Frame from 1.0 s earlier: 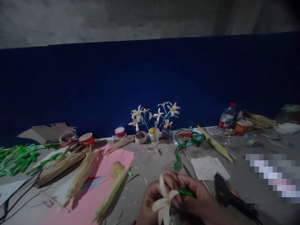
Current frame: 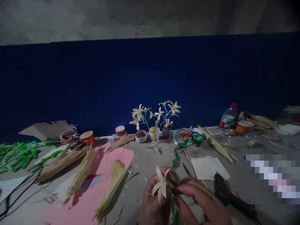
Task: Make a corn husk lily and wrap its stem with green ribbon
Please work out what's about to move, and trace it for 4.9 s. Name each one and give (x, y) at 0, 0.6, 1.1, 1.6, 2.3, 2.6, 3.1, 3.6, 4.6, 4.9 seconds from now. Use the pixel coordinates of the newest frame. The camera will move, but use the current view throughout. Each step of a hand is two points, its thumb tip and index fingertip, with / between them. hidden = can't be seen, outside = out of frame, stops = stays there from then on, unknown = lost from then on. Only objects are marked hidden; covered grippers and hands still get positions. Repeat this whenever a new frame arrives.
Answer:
corn husk lily: (163, 184) (166, 185) (168, 183) (168, 179) (168, 179) (169, 180) (172, 182) (168, 178) (171, 179) (172, 178)
long green ribbon: (175, 187) (174, 195) (175, 197) (175, 194) (174, 196) (174, 196) (175, 197) (174, 196) (175, 197) (177, 190)
left hand: (168, 188)/(169, 181) (172, 192)/(173, 186) (172, 189)/(172, 189) (173, 186)/(172, 180) (173, 188)/(171, 180) (175, 190)/(173, 181) (178, 191)/(177, 186) (175, 187)/(172, 182) stops

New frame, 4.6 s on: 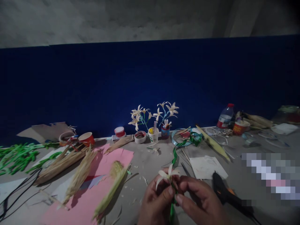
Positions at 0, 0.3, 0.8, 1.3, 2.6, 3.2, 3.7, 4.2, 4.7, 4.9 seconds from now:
long green ribbon: (173, 195) (175, 188) (174, 188) (177, 190) (177, 194) (177, 197) (179, 195) (177, 192) (179, 187) (179, 186)
left hand: (175, 188)/(172, 179) (174, 186)/(172, 181) (172, 184)/(170, 178) (176, 187)/(176, 178) (175, 186)/(174, 183) (176, 192)/(180, 182) (172, 185)/(170, 179) (172, 186)/(168, 184) (173, 185)/(170, 181) (171, 184)/(169, 178)
right hand: (178, 194)/(178, 193) (181, 189)/(182, 199) (179, 191)/(179, 191) (185, 190)/(180, 182) (181, 190)/(187, 196) (177, 193)/(176, 197) (176, 187)/(179, 191) (174, 188)/(176, 188) (175, 188)/(180, 189) (175, 188)/(178, 189)

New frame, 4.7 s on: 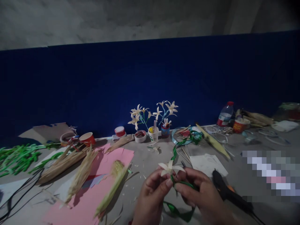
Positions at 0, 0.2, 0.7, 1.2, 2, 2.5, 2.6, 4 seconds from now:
corn husk lily: (171, 171) (168, 171) (164, 172) (168, 175) (166, 172) (166, 176) (166, 176) (168, 170)
long green ribbon: (178, 185) (179, 184) (176, 187) (174, 190) (176, 189) (174, 195) (173, 196) (173, 188)
left hand: (172, 183)/(169, 179) (170, 182)/(168, 176) (168, 180)/(165, 175) (172, 185)/(172, 182) (169, 183)/(166, 183) (170, 190)/(170, 185) (171, 191)/(170, 188) (170, 184)/(169, 182)
right hand: (174, 185)/(180, 186) (174, 186)/(177, 186) (172, 185)/(175, 187) (173, 191)/(176, 194) (177, 189)/(181, 191) (172, 193)/(174, 193) (173, 193)/(175, 196) (172, 190)/(177, 189)

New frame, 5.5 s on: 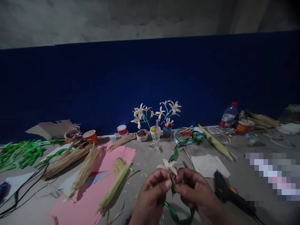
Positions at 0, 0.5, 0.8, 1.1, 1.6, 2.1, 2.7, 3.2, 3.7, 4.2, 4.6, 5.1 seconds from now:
long green ribbon: (174, 187) (176, 183) (175, 184) (175, 185) (176, 183) (174, 186) (177, 184) (175, 195) (176, 188) (177, 186) (175, 186) (177, 185)
left hand: (172, 183)/(171, 181) (171, 182)/(169, 178) (169, 181)/(165, 179) (170, 181)/(168, 181) (170, 180)/(167, 180) (174, 185)/(172, 181) (170, 183)/(167, 176) (173, 192)/(172, 185) (172, 183)/(170, 178) (169, 180)/(167, 181) (171, 183)/(169, 181) (173, 183)/(172, 180)
right hand: (175, 186)/(178, 185) (173, 185)/(178, 185) (171, 186)/(173, 187) (171, 184)/(177, 186) (174, 182)/(175, 186) (176, 187)/(180, 189) (175, 186)/(174, 190) (174, 193)/(174, 193) (175, 186)/(177, 193) (176, 184)/(176, 190) (175, 184)/(176, 185) (174, 185)/(180, 192)

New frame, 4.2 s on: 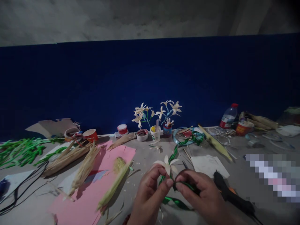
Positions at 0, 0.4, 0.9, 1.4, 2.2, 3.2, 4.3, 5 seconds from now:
left hand: (170, 180)/(168, 181) (172, 182)/(170, 180) (174, 182)/(173, 179) (172, 180)/(172, 177) (170, 183)/(168, 181) (170, 177)/(166, 175) (171, 185)/(167, 180) (170, 179)/(169, 176)
right hand: (176, 183)/(177, 189) (176, 183)/(177, 184) (175, 184)/(180, 192) (174, 184)/(177, 187) (174, 187)/(172, 191) (171, 179)/(172, 183) (171, 187)/(171, 186) (173, 182)/(175, 184)

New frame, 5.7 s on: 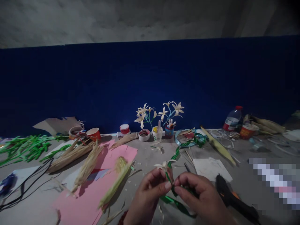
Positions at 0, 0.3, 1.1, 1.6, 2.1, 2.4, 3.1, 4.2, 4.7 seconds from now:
corn husk lily: (165, 169) (166, 169) (162, 167) (165, 167) (168, 166) (167, 167) (166, 166) (157, 170) (156, 174)
left hand: (172, 185)/(171, 181) (172, 188)/(170, 185) (169, 179)/(167, 179) (169, 181)/(168, 179) (170, 180)/(169, 179) (173, 182)/(172, 180) (172, 184)/(171, 178) (168, 180)/(167, 179) (168, 181)/(165, 179)

